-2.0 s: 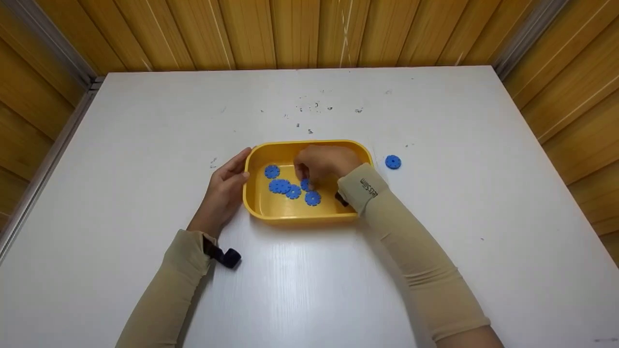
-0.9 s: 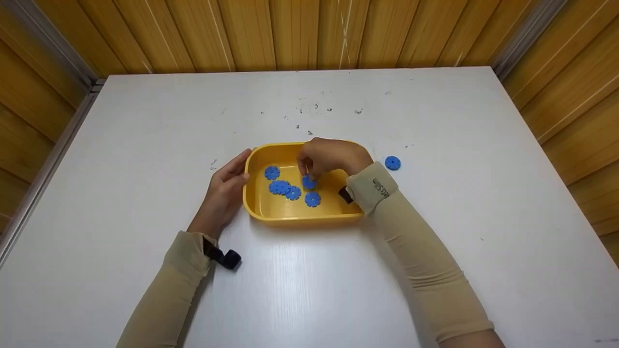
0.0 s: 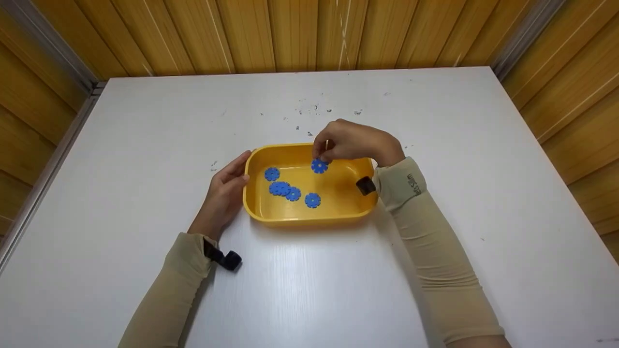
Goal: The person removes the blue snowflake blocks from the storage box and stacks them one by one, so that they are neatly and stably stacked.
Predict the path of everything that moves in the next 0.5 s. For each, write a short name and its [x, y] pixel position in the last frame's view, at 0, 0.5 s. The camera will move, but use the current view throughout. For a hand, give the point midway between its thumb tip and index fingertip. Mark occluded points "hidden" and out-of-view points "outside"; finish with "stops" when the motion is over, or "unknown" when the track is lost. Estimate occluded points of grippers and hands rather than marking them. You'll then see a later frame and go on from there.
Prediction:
blue snowflake block: [319, 166] [332, 153]
right hand: [324, 164] [339, 151]

